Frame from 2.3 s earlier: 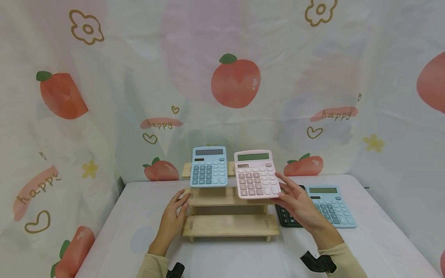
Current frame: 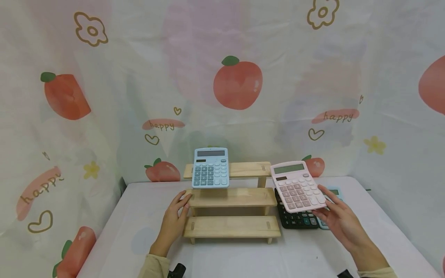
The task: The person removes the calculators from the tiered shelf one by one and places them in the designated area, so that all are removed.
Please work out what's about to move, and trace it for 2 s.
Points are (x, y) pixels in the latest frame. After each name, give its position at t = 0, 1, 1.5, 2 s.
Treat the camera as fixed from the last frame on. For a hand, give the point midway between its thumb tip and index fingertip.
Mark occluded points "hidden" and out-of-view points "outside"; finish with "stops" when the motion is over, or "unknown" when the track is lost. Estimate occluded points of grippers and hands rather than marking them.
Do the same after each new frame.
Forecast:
pink calculator: (298, 186) (319, 192) (331, 193) (340, 200)
right hand: (327, 191) (350, 197) (361, 200) (371, 207)

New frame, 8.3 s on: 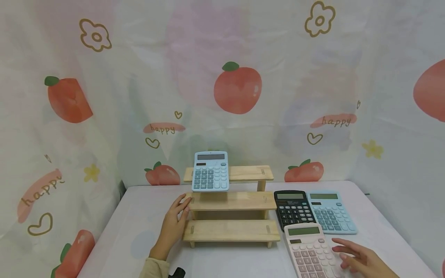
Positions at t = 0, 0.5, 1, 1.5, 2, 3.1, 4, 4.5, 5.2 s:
right hand: (341, 244) (327, 233) (318, 227) (312, 220) (303, 214) (285, 203) (272, 194) (266, 191) (258, 188)

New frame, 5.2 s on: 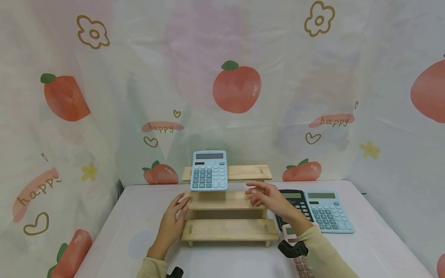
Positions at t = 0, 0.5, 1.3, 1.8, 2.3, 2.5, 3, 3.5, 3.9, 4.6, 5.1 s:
light blue calculator: (209, 171) (209, 171) (209, 171) (209, 171) (209, 171) (209, 171) (209, 170) (210, 171) (213, 174) (217, 180) (222, 185)
right hand: (256, 187) (252, 185) (240, 180) (234, 178) (233, 178) (233, 178) (233, 178) (234, 180) (238, 182) (243, 187) (248, 192)

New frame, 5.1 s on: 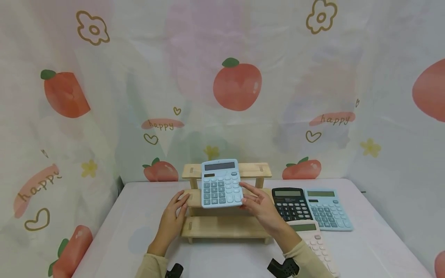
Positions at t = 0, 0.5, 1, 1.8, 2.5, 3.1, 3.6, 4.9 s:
light blue calculator: (222, 183) (228, 188) (234, 190) (246, 193) (260, 200) (272, 204) (282, 204) (307, 212)
right hand: (248, 190) (253, 195) (261, 197) (273, 201) (289, 208) (301, 213) (312, 215) (339, 222)

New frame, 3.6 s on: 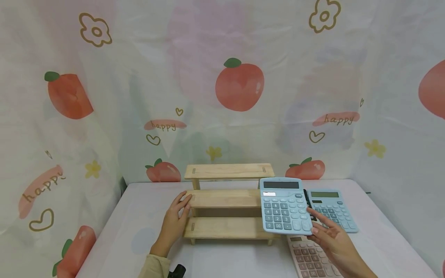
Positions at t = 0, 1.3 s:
light blue calculator: (285, 205) (311, 213)
right hand: (316, 217) (344, 223)

